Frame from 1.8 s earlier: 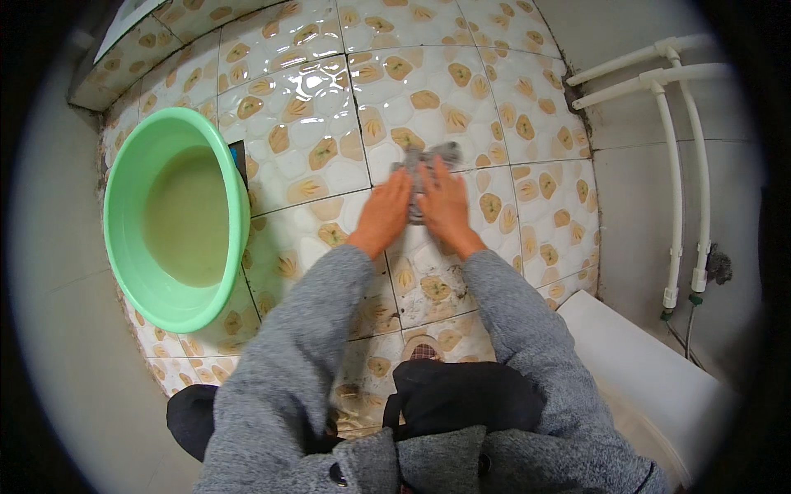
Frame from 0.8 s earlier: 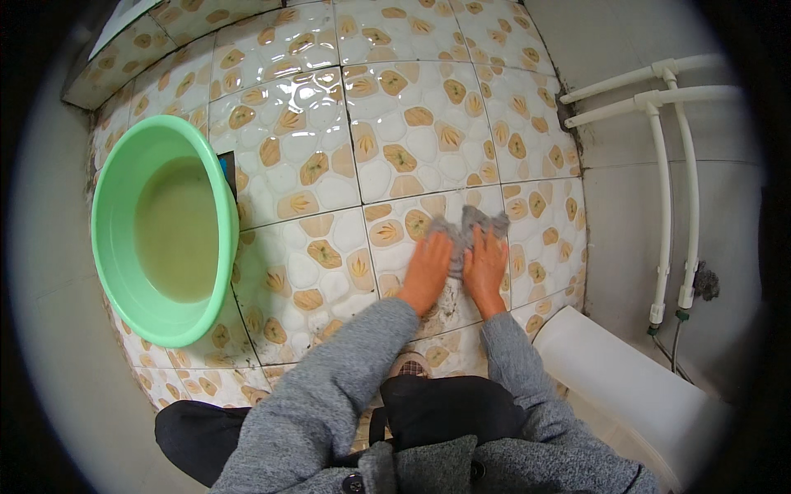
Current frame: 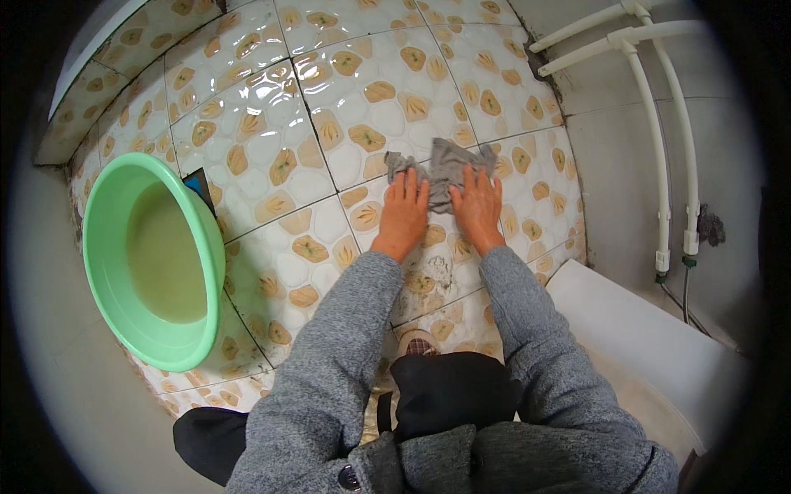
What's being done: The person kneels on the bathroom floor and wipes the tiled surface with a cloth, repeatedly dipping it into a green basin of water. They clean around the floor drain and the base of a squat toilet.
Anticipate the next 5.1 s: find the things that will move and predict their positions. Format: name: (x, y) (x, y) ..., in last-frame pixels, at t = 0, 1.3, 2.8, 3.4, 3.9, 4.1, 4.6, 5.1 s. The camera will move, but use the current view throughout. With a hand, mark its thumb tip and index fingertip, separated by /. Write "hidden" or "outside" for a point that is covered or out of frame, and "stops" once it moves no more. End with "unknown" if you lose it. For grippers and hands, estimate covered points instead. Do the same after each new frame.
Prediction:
grey cleaning cloth: (442, 170) (394, 209) (503, 275) (458, 331) (503, 311) (488, 346) (490, 269) (388, 273)
left hand: (422, 212)/(423, 179) (387, 251)/(382, 222) (484, 319)/(495, 287) (429, 363)/(436, 342) (482, 347)/(497, 320) (456, 381)/(472, 359) (473, 289)/(485, 266) (373, 314)/(368, 279)
right hand: (451, 188)/(467, 165) (391, 249)/(401, 215) (504, 293)/(522, 272) (451, 356)/(459, 339) (506, 330)/(526, 318) (479, 366)/(498, 353) (490, 289)/(502, 267) (410, 304)/(396, 291)

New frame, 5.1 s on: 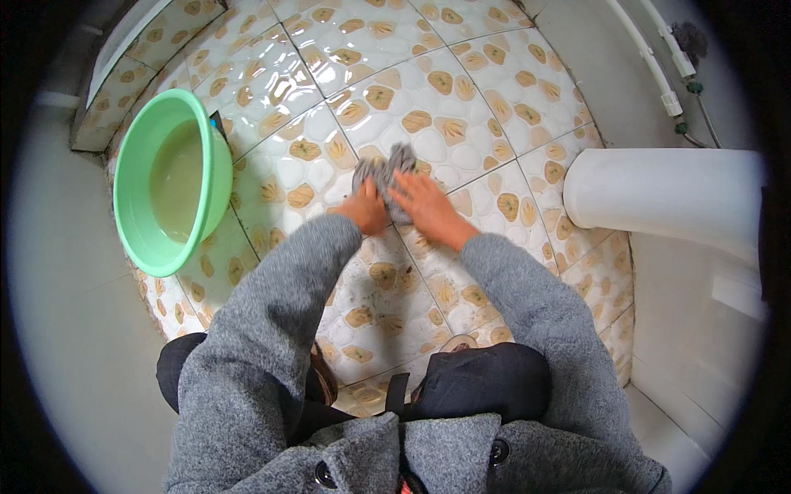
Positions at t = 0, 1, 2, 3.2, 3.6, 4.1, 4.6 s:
grey cleaning cloth: (387, 179) (458, 182) (449, 276) (410, 262) (403, 279) (68, 149) (166, 176)
left hand: (381, 230)/(374, 197) (422, 224)/(429, 197) (423, 305)/(418, 294) (382, 285)/(384, 279) (423, 255)/(423, 252) unknown
right hand: (412, 205)/(394, 189) (456, 197)/(457, 173) (496, 266)/(494, 256) (437, 288)/(423, 272) (432, 296)/(421, 282) (435, 256)/(426, 243) (452, 260)/(445, 250)

